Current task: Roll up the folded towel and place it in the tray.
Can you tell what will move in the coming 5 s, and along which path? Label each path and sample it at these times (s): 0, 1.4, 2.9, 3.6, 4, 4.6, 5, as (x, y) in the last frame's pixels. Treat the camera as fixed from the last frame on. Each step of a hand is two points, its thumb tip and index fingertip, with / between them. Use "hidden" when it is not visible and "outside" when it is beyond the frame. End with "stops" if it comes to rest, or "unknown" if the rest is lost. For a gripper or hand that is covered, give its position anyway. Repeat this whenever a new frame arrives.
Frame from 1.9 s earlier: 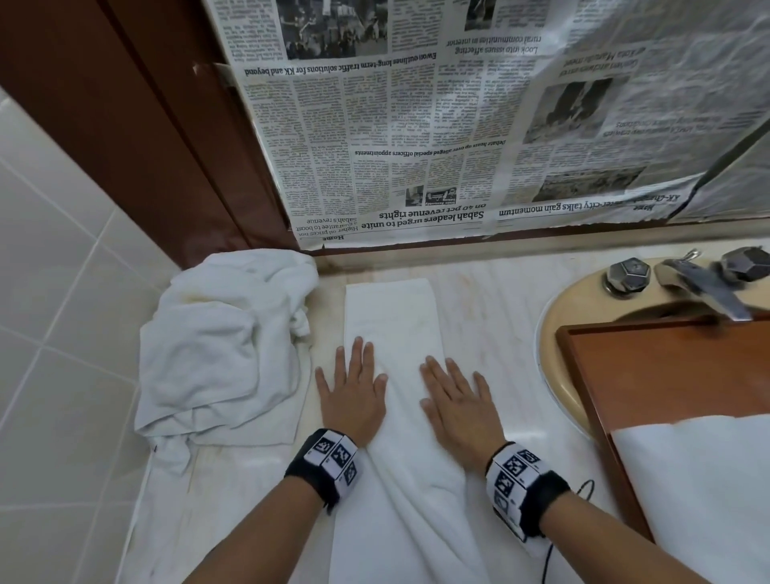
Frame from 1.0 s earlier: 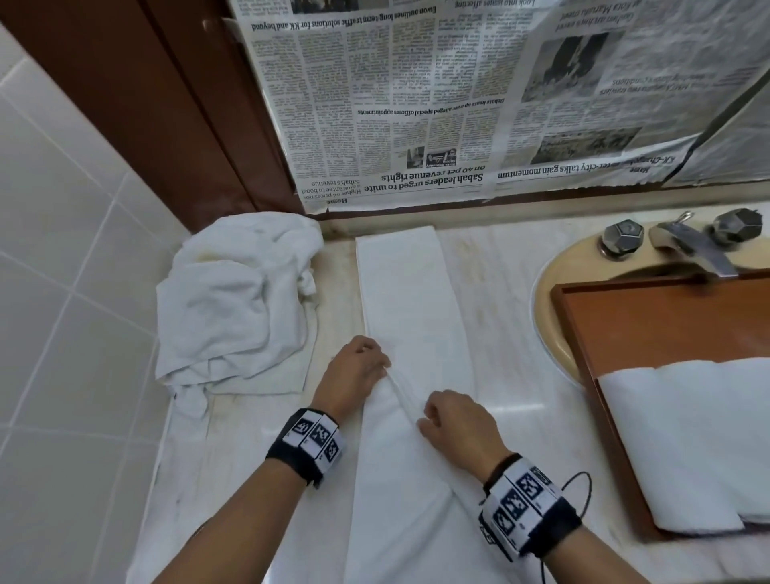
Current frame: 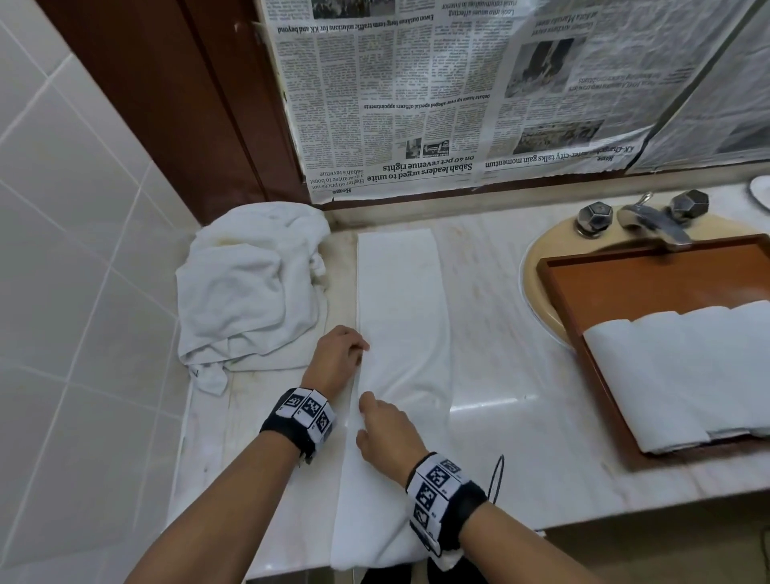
white folded towel: (403, 373) (428, 368) (425, 376) (425, 379) (421, 381) (424, 378) (436, 362)
left hand: (353, 349)/(364, 350) (402, 353)/(395, 326) (375, 374)/(388, 371) (385, 380)/(384, 371) (398, 369)/(397, 349) (409, 365)/(408, 336) (417, 327)/(407, 301)
right hand: (364, 426)/(364, 411) (465, 346)/(453, 326) (391, 436)/(400, 438) (385, 457)/(376, 438) (435, 373)/(428, 354) (442, 373)/(434, 344) (451, 317)/(452, 292)

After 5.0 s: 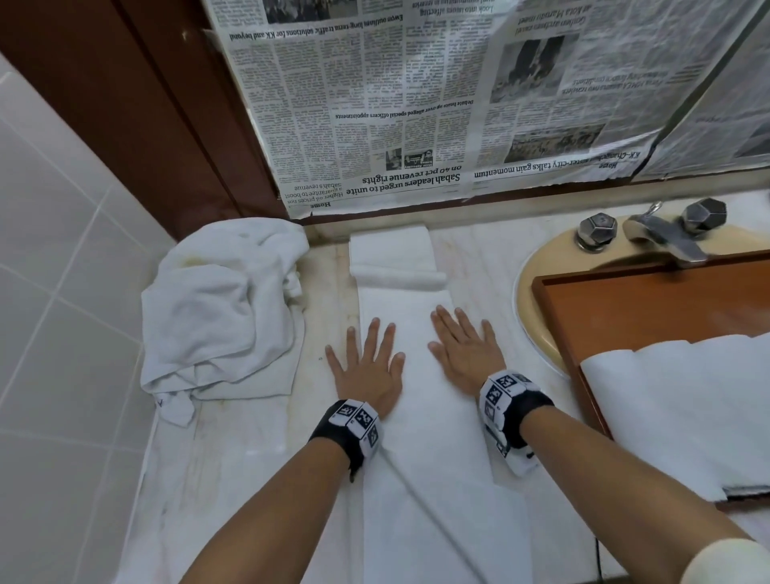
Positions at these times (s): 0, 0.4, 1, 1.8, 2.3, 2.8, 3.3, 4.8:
white folded towel: (419, 391) (418, 397) (422, 414) (417, 440) (414, 444) (413, 441) (413, 441) (413, 426)
left hand: (398, 352)/(388, 324) (406, 372)/(403, 341) (376, 408)/(373, 373) (379, 482)/(387, 476) (363, 511)/(372, 495) (359, 507)/(361, 492) (368, 512)/(360, 499) (387, 467)/(386, 426)
right hand: (436, 342)/(438, 313) (434, 372)/(428, 342) (464, 407)/(462, 374) (461, 545)/(469, 551) outside outside (400, 569)/(400, 534) (432, 487)/(436, 440)

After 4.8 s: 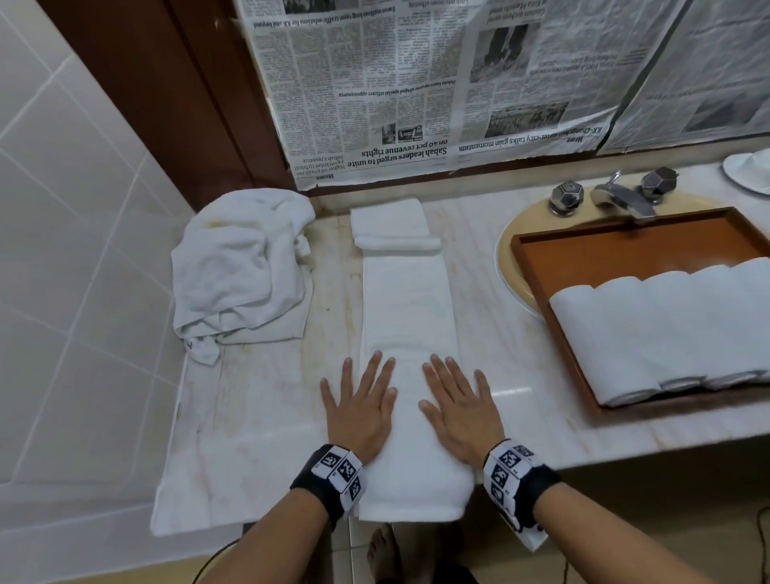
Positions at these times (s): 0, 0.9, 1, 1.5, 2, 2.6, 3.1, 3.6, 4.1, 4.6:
white folded towel: (409, 355) (422, 352) (422, 352) (423, 355) (423, 349) (429, 348) (427, 339) (424, 341) (418, 329) (414, 328)
left hand: (388, 387)/(386, 356) (415, 490)/(409, 458) (418, 500)/(407, 462) (403, 458)/(401, 455) (420, 475)/(416, 458) (403, 440)/(401, 431) (425, 460)/(409, 441) (395, 425)/(388, 425) (404, 411)/(392, 403) (413, 415)/(399, 390)
right hand: (426, 400)/(429, 369) (475, 483)/(471, 456) (478, 494)/(472, 460) (481, 447)/(470, 434) (491, 477)/(484, 456) (483, 429)/(479, 421) (480, 441)/(476, 433) (470, 442)/(471, 421) (466, 397)/(461, 380) (459, 410)/(457, 387)

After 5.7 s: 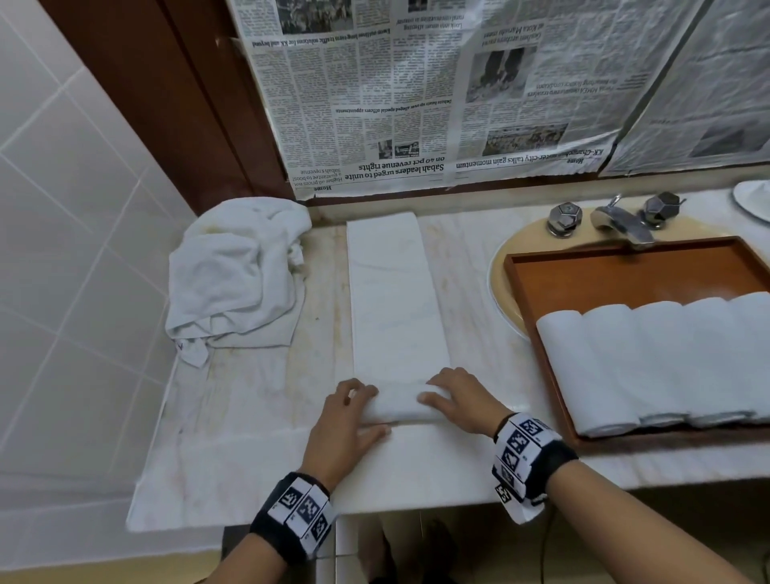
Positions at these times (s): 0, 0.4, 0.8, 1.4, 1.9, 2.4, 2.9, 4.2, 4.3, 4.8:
white folded towel: (398, 343) (395, 338) (404, 370) (405, 377) (403, 376) (403, 370) (405, 394) (405, 397) (406, 402) (402, 410)
left hand: (388, 424)/(377, 390) (374, 383)/(367, 382) (390, 429)/(382, 404) (405, 443)/(389, 400) (403, 424)/(387, 391) (407, 415)/(389, 374) (410, 441)/(392, 394) (406, 434)/(388, 384) (406, 435)/(389, 388) (404, 446)/(392, 393)
right hand: (420, 393)/(425, 387) (420, 404)/(423, 382) (427, 400)/(435, 413) (410, 420)/(428, 417) (406, 414)/(417, 404) (410, 412)/(416, 385) (418, 433)/(421, 395) (412, 423)/(426, 403) (414, 414)/(425, 398) (413, 427)/(420, 403)

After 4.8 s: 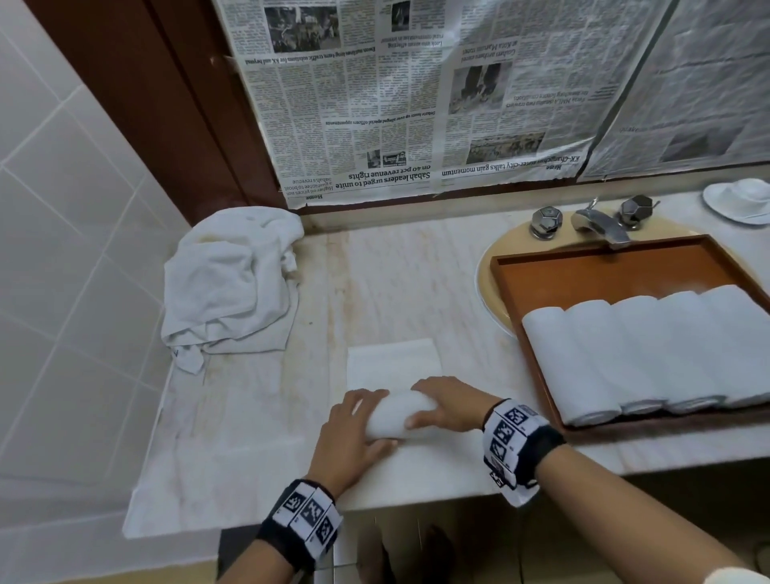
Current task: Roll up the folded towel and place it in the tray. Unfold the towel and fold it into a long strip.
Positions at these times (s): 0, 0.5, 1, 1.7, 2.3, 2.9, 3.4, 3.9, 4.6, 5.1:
white folded towel: (396, 407) (401, 412) (397, 409) (400, 405) (467, 407) (649, 386) (740, 347) (735, 344) (726, 358) (734, 355)
left hand: (398, 442)/(385, 391) (404, 446)/(388, 390) (406, 440)/(379, 386) (405, 440)/(389, 386) (464, 432)/(460, 394) (728, 389)/(711, 355) outside outside outside/(762, 294) outside
right hand: (406, 423)/(413, 400) (411, 428)/(415, 402) (405, 434)/(420, 382) (408, 419)/(434, 392) (491, 428)/(499, 400) (764, 419)/(760, 387) outside outside outside outside

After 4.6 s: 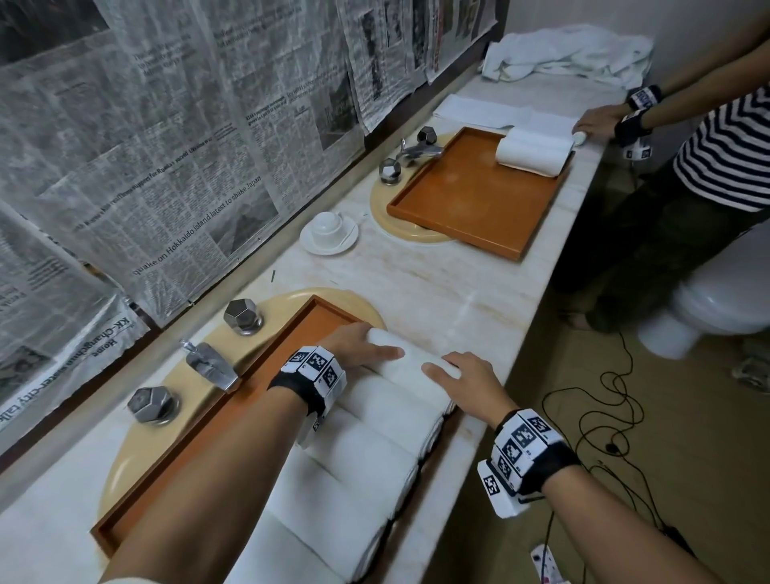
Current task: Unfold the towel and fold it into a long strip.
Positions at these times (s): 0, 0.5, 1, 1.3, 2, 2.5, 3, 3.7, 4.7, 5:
white folded towel: (411, 362) (411, 359) (391, 337) (391, 337) (391, 337) hidden hidden hidden hidden hidden
left hand: (402, 349)/(371, 333) (392, 346)/(366, 322) (315, 453)/(282, 413) outside/(192, 563) outside outside outside unknown
right hand: (425, 364)/(439, 369) (426, 370)/(443, 355) (404, 428)/(418, 371) (317, 547)/(324, 450) outside outside outside unknown

